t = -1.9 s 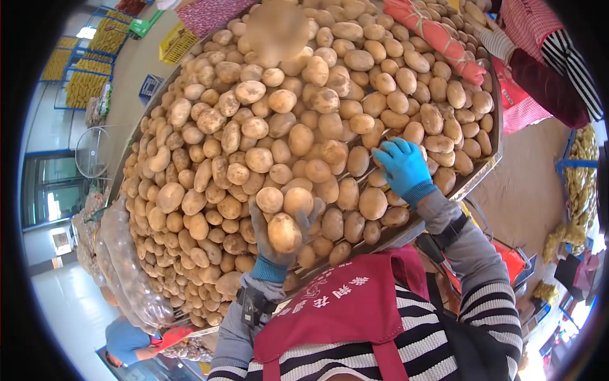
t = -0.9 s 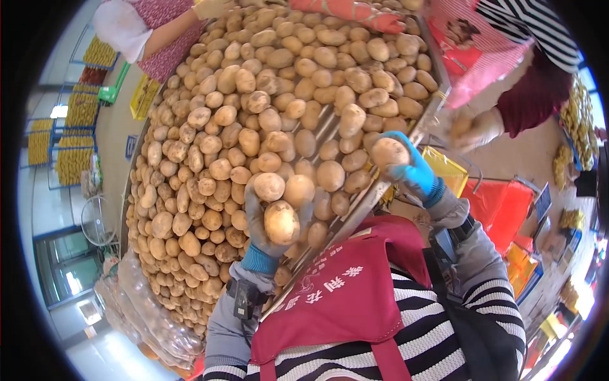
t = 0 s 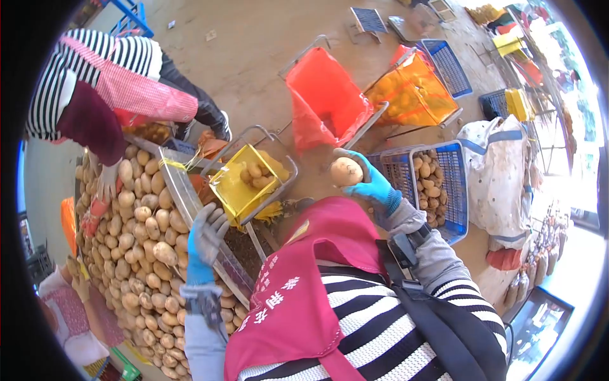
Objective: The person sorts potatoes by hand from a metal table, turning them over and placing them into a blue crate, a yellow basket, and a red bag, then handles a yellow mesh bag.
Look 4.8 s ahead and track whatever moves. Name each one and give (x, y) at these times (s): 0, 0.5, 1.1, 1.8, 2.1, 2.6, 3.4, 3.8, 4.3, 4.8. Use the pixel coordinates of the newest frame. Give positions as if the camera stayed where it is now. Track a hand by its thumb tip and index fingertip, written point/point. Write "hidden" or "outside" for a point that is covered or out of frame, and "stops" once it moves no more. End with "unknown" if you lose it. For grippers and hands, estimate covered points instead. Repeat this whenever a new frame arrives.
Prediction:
oblong brown potato: hidden hidden (167, 235) (160, 225) (195, 221) hidden hidden hidden hidden hidden
large dirt-marked potato: hidden hidden hidden hidden hidden hidden (135, 259) (149, 318) (161, 319) (160, 321)
left hand: (202, 215)/(211, 207) (180, 290)/(182, 282) (206, 334)/(208, 326) (216, 335)/(217, 332) (215, 333)/(215, 332) (222, 319)/(217, 325) (212, 342)/(208, 336) (155, 320)/(142, 314) (162, 321)/(156, 317) (153, 328)/(155, 316)
right hand: (346, 192)/(338, 152) (431, 178)/(430, 176) (187, 214)/(170, 207) (152, 230)/(152, 223) (199, 228)/(184, 214) (410, 168)/(414, 160) (139, 258)/(129, 258) (138, 313)/(142, 307) (160, 318)/(156, 314) (165, 322)/(153, 316)

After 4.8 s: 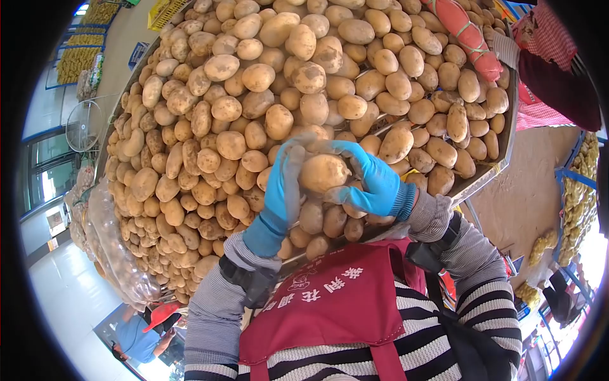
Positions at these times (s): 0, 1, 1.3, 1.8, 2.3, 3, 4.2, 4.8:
large dirt-marked potato: (324, 173) (336, 178) (333, 182) (319, 165) (325, 163) (284, 187) (249, 221) (244, 232)
tan potato: hidden hidden hidden hidden hidden hidden (241, 178) (230, 198)
left hand: (304, 155)/(319, 141) (353, 202)/(332, 154) (345, 203)/(332, 153) (300, 155)/(325, 152) (322, 164)/(316, 144) (266, 153)/(291, 150) (223, 182)/(251, 170) (211, 203)/(237, 183)
right hand: (331, 194)/(326, 146) (351, 147)/(342, 137) (346, 163)/(338, 145) (340, 179)/(330, 134) (331, 190)/(327, 138) (319, 140)/(312, 116) (281, 126)/(268, 119) (275, 139)/(272, 110)

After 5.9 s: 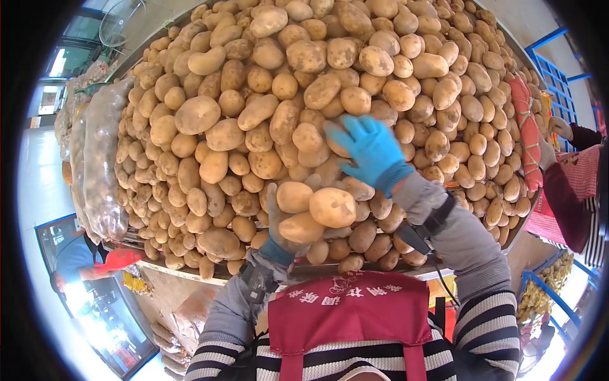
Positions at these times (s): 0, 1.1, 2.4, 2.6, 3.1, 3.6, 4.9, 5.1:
large dirt-marked potato: (302, 228) (354, 247) hidden hidden hidden hidden hidden hidden
tan potato: (294, 197) (368, 213) hidden hidden hidden hidden hidden hidden
plump potato: (332, 207) (401, 236) hidden hidden hidden hidden hidden hidden
pair of round potatoes: (343, 141) (455, 221) hidden hidden hidden hidden hidden hidden
oblong tan potato: hidden hidden hidden (411, 231) (445, 222) (405, 215) (409, 217) (405, 214)
round tan potato: hidden hidden hidden hidden hidden (476, 139) (432, 188) (426, 179)
left hand: (270, 184)/(324, 181) (349, 202)/(393, 198) (430, 238)/(427, 237) (391, 222)/(392, 220) (460, 203)/(464, 207) (414, 188)/(421, 204) (428, 189)/(435, 178) (415, 192)/(429, 186)
right hand: (346, 160)/(335, 127) (478, 197)/(447, 201) (470, 269)/(487, 252) (451, 223)/(460, 201) (450, 213)/(456, 190) (469, 157)/(465, 150) (473, 99)/(471, 79) (471, 97)/(470, 83)

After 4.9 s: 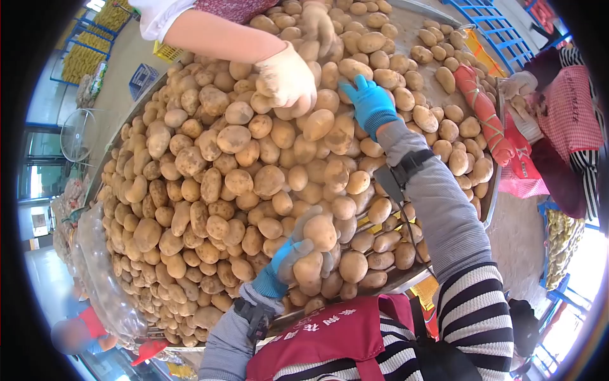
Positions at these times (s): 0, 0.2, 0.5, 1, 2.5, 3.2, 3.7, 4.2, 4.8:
oblong tan potato: (307, 267) (306, 264) (297, 269) (300, 278) (412, 309) (424, 319) hidden hidden hidden
round tan potato: (319, 232) (312, 225) (293, 229) (298, 240) (428, 289) (441, 309) hidden hidden hidden
brown potato: hidden hidden (359, 186) (333, 251) (452, 366) hidden hidden hidden hidden
smooth oval potato: hidden hidden hidden hidden hidden hidden (331, 258) (331, 258) (322, 273)
left hand: (307, 239)/(325, 218) (300, 245)/(323, 228) (284, 239)/(312, 226) (294, 252)/(313, 233) (422, 292)/(433, 285) (442, 308)/(441, 303) (419, 310)/(419, 305) (303, 287)/(307, 279) (331, 305)/(327, 260)
right hand: (357, 102)/(345, 83) (354, 101)/(346, 88) (352, 194)/(353, 159) (339, 267)/(334, 231) (449, 369)/(457, 364) (435, 352)/(440, 347) (441, 325)/(449, 316) (400, 263)/(402, 244) (356, 282)/(347, 260)

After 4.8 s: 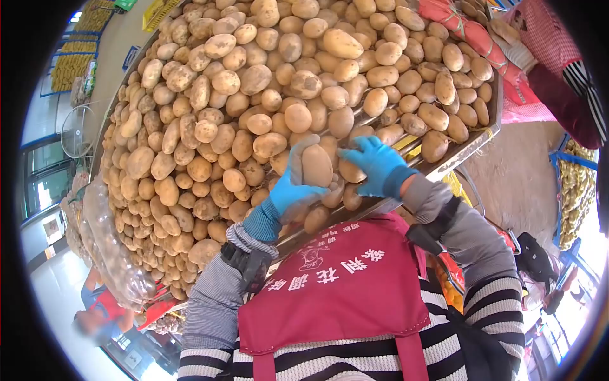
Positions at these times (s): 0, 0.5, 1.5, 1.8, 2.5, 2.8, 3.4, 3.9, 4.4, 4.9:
smooth oval potato: (317, 166) (304, 159) (324, 128) (316, 133) (296, 145) (301, 151) (286, 155) (289, 161) (328, 169) (452, 233)
large round potato: (352, 169) (351, 170) (364, 112) (359, 117) (286, 107) (285, 115) (267, 117) (263, 123) (308, 124) (474, 212)
pale oval potato: hidden hidden hidden hidden (376, 84) (362, 83) (306, 115) (301, 113) (358, 126) (489, 235)
tan oval potato: hidden hidden hidden hidden hidden hidden (354, 89) (357, 94) (391, 119) (478, 237)
left hand: (326, 192)/(318, 138) (306, 187)/(306, 125) (320, 102)/(338, 93) (361, 122)/(353, 92) (258, 106)/(299, 93) (255, 107)/(305, 94) (270, 112)/(295, 102) (241, 122)/(286, 106) (275, 116)/(342, 106) (488, 207)/(492, 224)
right hand: (359, 178)/(344, 150) (366, 164)/(349, 146) (391, 84)/(358, 88) (373, 89)/(363, 87) (370, 94)/(382, 67) (358, 98)/(360, 73) (349, 92)/(365, 79) (360, 86)/(359, 71) (415, 130)/(381, 97) (484, 248)/(480, 221)

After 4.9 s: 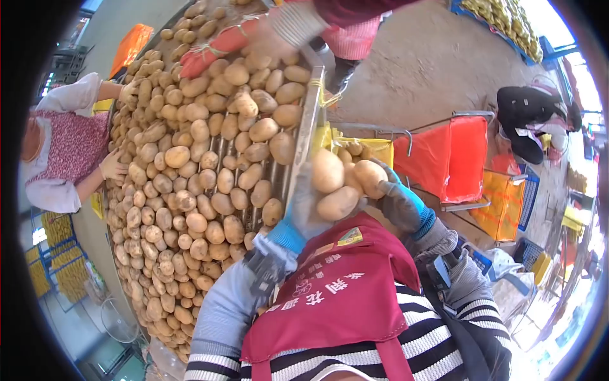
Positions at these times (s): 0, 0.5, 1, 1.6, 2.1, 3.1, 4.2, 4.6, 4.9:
tan oval potato: (371, 178) (350, 154) hidden hidden hidden hidden hidden hidden hidden
long yellowish potato: (177, 156) (177, 156) (177, 156) (163, 147) (157, 220) (177, 231) (190, 223) (379, 196) (443, 269)
blotchy potato: hidden hidden hidden hidden (149, 134) (174, 196) (153, 222) (233, 203) (293, 223)
left hand: (306, 168)/(352, 162) (288, 177)/(306, 172) (206, 261)/(178, 252) (188, 196)/(157, 195) (142, 229)/(143, 212) (171, 244)/(159, 220) (147, 231)/(164, 211) (210, 205)/(233, 186) (275, 222)/(302, 203)
right hand: (381, 183)/(368, 160) (349, 158)/(344, 147) (194, 197)/(169, 184) (148, 146)/(148, 142) (155, 142)/(144, 127) (163, 178)/(168, 197) (192, 243)/(174, 208) (389, 210)/(369, 195) (456, 269)/(445, 261)

